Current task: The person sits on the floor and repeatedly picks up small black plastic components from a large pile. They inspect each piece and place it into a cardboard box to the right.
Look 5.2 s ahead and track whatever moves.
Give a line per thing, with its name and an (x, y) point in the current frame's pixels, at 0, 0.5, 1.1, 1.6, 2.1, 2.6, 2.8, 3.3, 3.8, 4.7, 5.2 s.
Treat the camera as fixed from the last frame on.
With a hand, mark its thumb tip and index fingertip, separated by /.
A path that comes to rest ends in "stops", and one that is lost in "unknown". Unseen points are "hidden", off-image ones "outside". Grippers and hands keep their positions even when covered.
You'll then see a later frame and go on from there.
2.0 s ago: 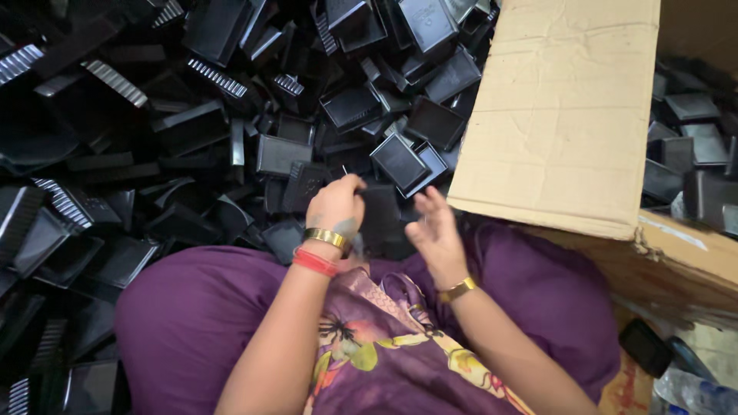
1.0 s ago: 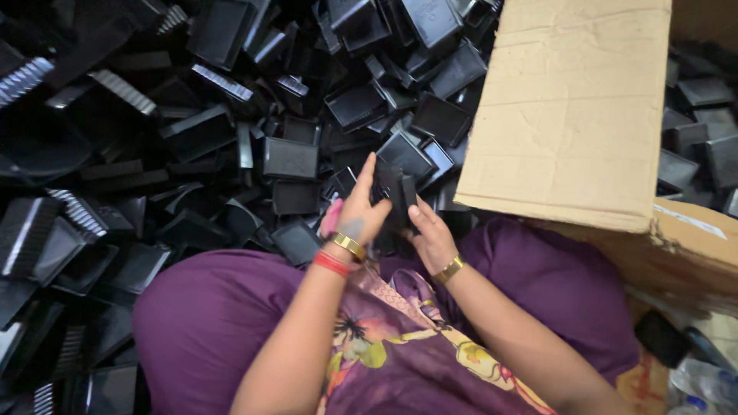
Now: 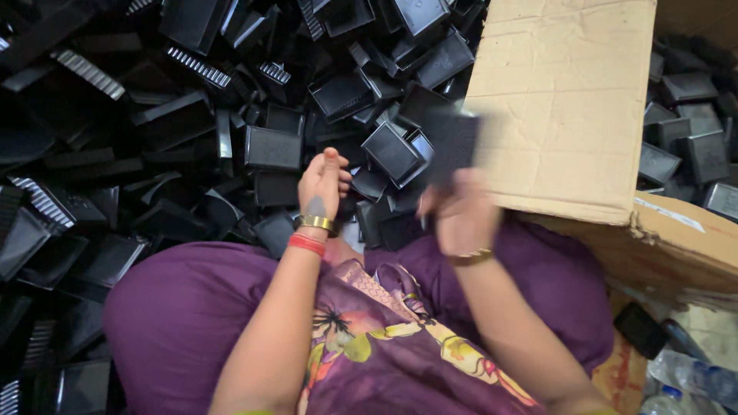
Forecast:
black plastic case half: (375, 219) (374, 197) (388, 195) (393, 190) (391, 185) (673, 112) hidden hidden hidden hidden hidden
ribbed black plastic case half: hidden (332, 168) (344, 180) (366, 172) (396, 176) (674, 109) hidden hidden hidden hidden hidden
black plastic case half: (273, 148) (273, 148) (273, 148) (273, 148) (273, 148) (275, 148) (297, 146) (375, 200) (370, 212) (377, 194) (494, 135)
black plastic case half: (224, 136) (224, 136) (224, 136) (224, 136) (224, 136) (224, 136) (224, 136) (234, 135) (242, 145) (363, 191) (495, 135)
left hand: (342, 154)/(344, 168) (373, 206)/(367, 176) (337, 168)/(329, 155) (378, 198)/(365, 147) (369, 172)/(366, 155) (289, 158)/(244, 138) (305, 160)/(279, 152) (257, 147)/(214, 135) (270, 147)/(241, 145) (383, 204)/(344, 178) (339, 167)/(330, 168)
right hand: (471, 165)/(454, 172) (381, 205)/(389, 186) (389, 203)/(386, 181) (395, 206)/(392, 176) (393, 205)/(402, 179) (523, 174)/(503, 142) (404, 211)/(410, 181) (366, 229)/(387, 177) (374, 222)/(373, 199) (381, 218)/(380, 193) (504, 178)/(464, 165)

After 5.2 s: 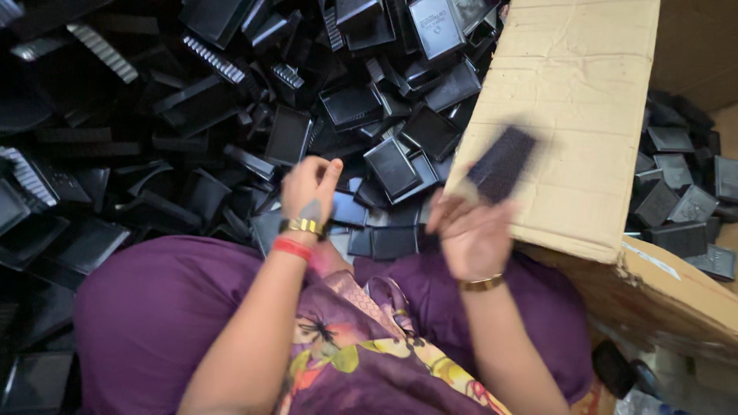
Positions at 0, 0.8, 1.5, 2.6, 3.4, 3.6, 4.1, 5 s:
ribbed black plastic case half: hidden (299, 226) (351, 200) (390, 207) hidden hidden hidden hidden
black plastic case half: hidden (420, 186) (415, 203) (400, 213) hidden hidden hidden hidden
ribbed black plastic case half: hidden hidden hidden hidden (360, 210) (360, 202) (360, 175) (356, 164)
left hand: (340, 170)/(330, 170) (349, 240)/(340, 205) (364, 224)/(335, 193) (392, 211)/(381, 189) (371, 229)/(376, 217) (371, 212)/(368, 203) (366, 185)/(356, 169) (368, 168)/(355, 149)
right hand: (503, 205)/(466, 187) (401, 225)/(404, 213) (404, 226)/(414, 206) (400, 235)/(399, 205) (419, 245)/(421, 244) (424, 245)/(448, 229) (417, 251)/(444, 213) (444, 245)/(456, 223)

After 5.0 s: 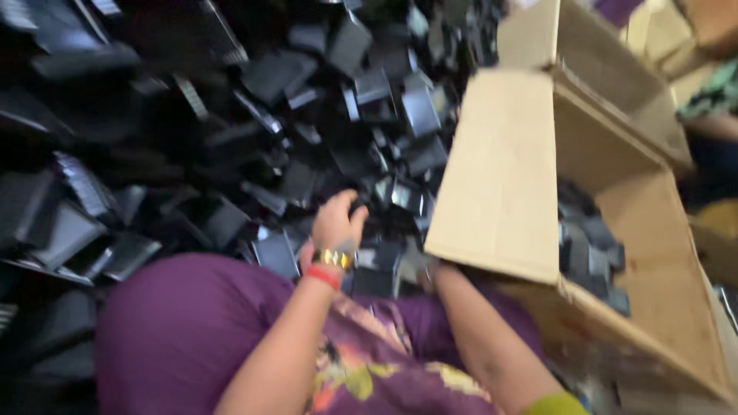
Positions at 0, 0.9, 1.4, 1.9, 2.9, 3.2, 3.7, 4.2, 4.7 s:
ribbed black plastic case half: (355, 205) (345, 187) (309, 194) (324, 217) (361, 237) (363, 231) (363, 238) hidden hidden
black plastic case half: hidden hidden hidden (409, 255) (386, 231) (369, 234) (363, 238) hidden hidden
black plastic case half: hidden hidden hidden hidden (265, 199) (265, 199) (265, 199) (264, 197) (392, 262)
left hand: (366, 209)/(355, 194) (355, 187)/(342, 175) (285, 177)/(305, 164) (296, 185)/(312, 191) (368, 240)/(353, 212) (363, 232)/(339, 214) (346, 207)/(337, 208) (278, 204)/(277, 202) (361, 229)/(356, 227)
right hand: (416, 286)/(424, 268) (411, 273)/(412, 270) (379, 280)/(393, 265) (411, 244)/(418, 241) (396, 238)/(394, 225) (370, 250)/(370, 226) (365, 254)/(360, 250) (476, 237)/(465, 229) (400, 251)/(368, 246)

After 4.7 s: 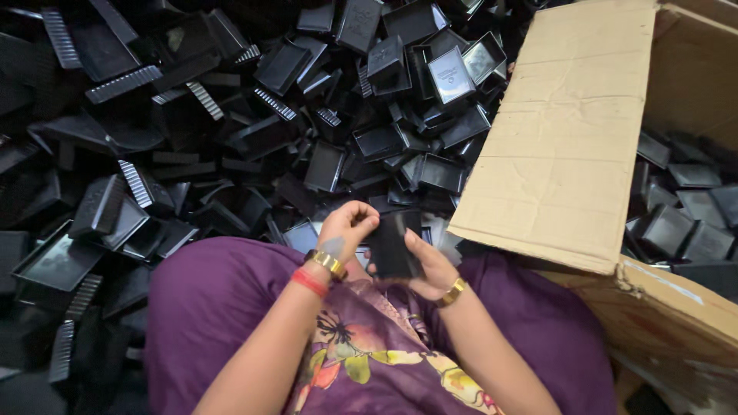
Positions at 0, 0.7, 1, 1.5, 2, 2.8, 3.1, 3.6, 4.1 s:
black plastic case half: (394, 244) (398, 215) (400, 223) (382, 224) (391, 214) hidden hidden hidden hidden
ribbed black plastic case half: (325, 166) (383, 209) (379, 235) (383, 216) (392, 216) hidden hidden hidden hidden
black plastic case half: hidden hidden hidden hidden hidden (400, 226) (397, 227) (402, 216) (381, 225)
ribbed black plastic case half: hidden hidden hidden hidden hidden hidden hidden (370, 154) (366, 221)
left hand: (377, 211)/(375, 208) (375, 224)/(373, 199) (376, 226)/(366, 210) (367, 212)/(364, 210) (382, 221)/(372, 212) (389, 242)/(381, 238) (387, 220)/(391, 224) (368, 174)/(358, 160) (366, 218)/(370, 203)
right hand: (411, 233)/(382, 229) (392, 231)/(401, 205) (404, 235)/(402, 213) (387, 237)/(396, 212) (409, 227)/(410, 218) (403, 237)/(421, 209) (389, 246)/(405, 213) (404, 227)/(408, 212) (386, 241)/(385, 214)

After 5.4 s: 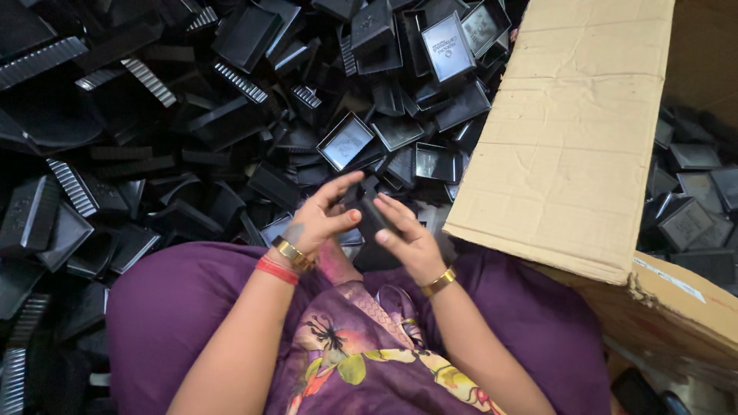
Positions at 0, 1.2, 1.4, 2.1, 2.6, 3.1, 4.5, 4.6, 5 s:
black plastic case half: (378, 216) (374, 217) (598, 152) hidden hidden hidden hidden hidden hidden
ribbed black plastic case half: (363, 207) (371, 219) (598, 152) hidden hidden hidden hidden hidden hidden
black plastic case half: hidden hidden hidden (307, 180) (363, 175) (389, 223) (391, 210) (388, 212) (384, 213)
ribbed black plastic case half: (346, 141) (346, 141) (346, 141) (346, 141) (346, 141) (359, 146) (373, 226) (372, 223) (365, 219)
left hand: (358, 217)/(358, 177) (350, 179)/(359, 191) (327, 177)/(324, 177) (333, 194)/(314, 185) (365, 191)/(356, 183) (351, 160)/(338, 146) (372, 227)/(353, 189) (367, 234)/(355, 188) (361, 225)/(357, 185)
right hand: (381, 237)/(379, 205) (385, 224)/(386, 221) (576, 213)/(556, 188) (402, 228)/(394, 224) (393, 236)/(416, 202) (390, 226)/(387, 209) (401, 222)/(402, 196) (398, 222)/(398, 199) (392, 229)/(389, 200)

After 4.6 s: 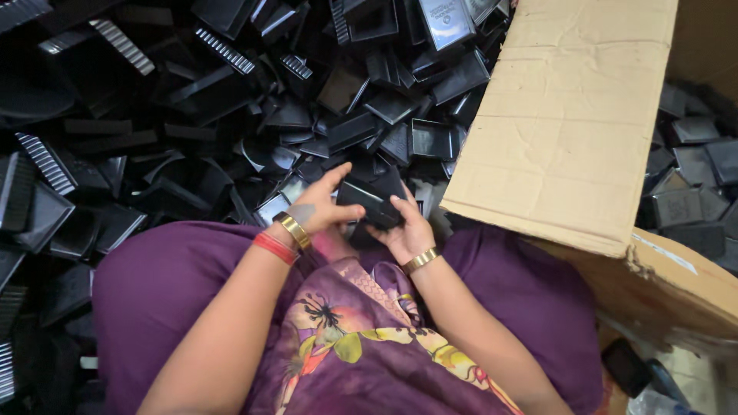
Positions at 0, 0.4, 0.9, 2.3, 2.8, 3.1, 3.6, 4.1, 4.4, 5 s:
black plastic case half: (383, 190) (379, 191) (368, 194) hidden hidden hidden hidden hidden hidden hidden
ribbed black plastic case half: (367, 202) (359, 197) (367, 182) hidden hidden hidden hidden hidden hidden hidden
black plastic case half: hidden hidden hidden (397, 215) (399, 212) (386, 199) (389, 202) (380, 211) (382, 209) (386, 208)
ribbed black plastic case half: hidden hidden hidden (354, 134) (361, 110) (366, 204) (367, 210) (368, 211) (375, 211) (363, 210)
left hand: (362, 213)/(349, 166) (356, 203)/(351, 163) (346, 175)/(343, 172) (397, 191)/(393, 206) (374, 134)/(370, 131) (383, 218)/(364, 198) (365, 211)/(351, 181) (369, 222)/(365, 176) (375, 217)/(372, 177) (371, 214)/(373, 174)
right hand: (393, 200)/(393, 177) (388, 207)/(384, 178) (373, 207)/(378, 187) (411, 206)/(396, 187) (409, 202)/(401, 188) (388, 217)/(386, 178) (391, 211)/(392, 186) (386, 213)/(379, 190) (390, 210)/(381, 190) (397, 205)/(385, 193)

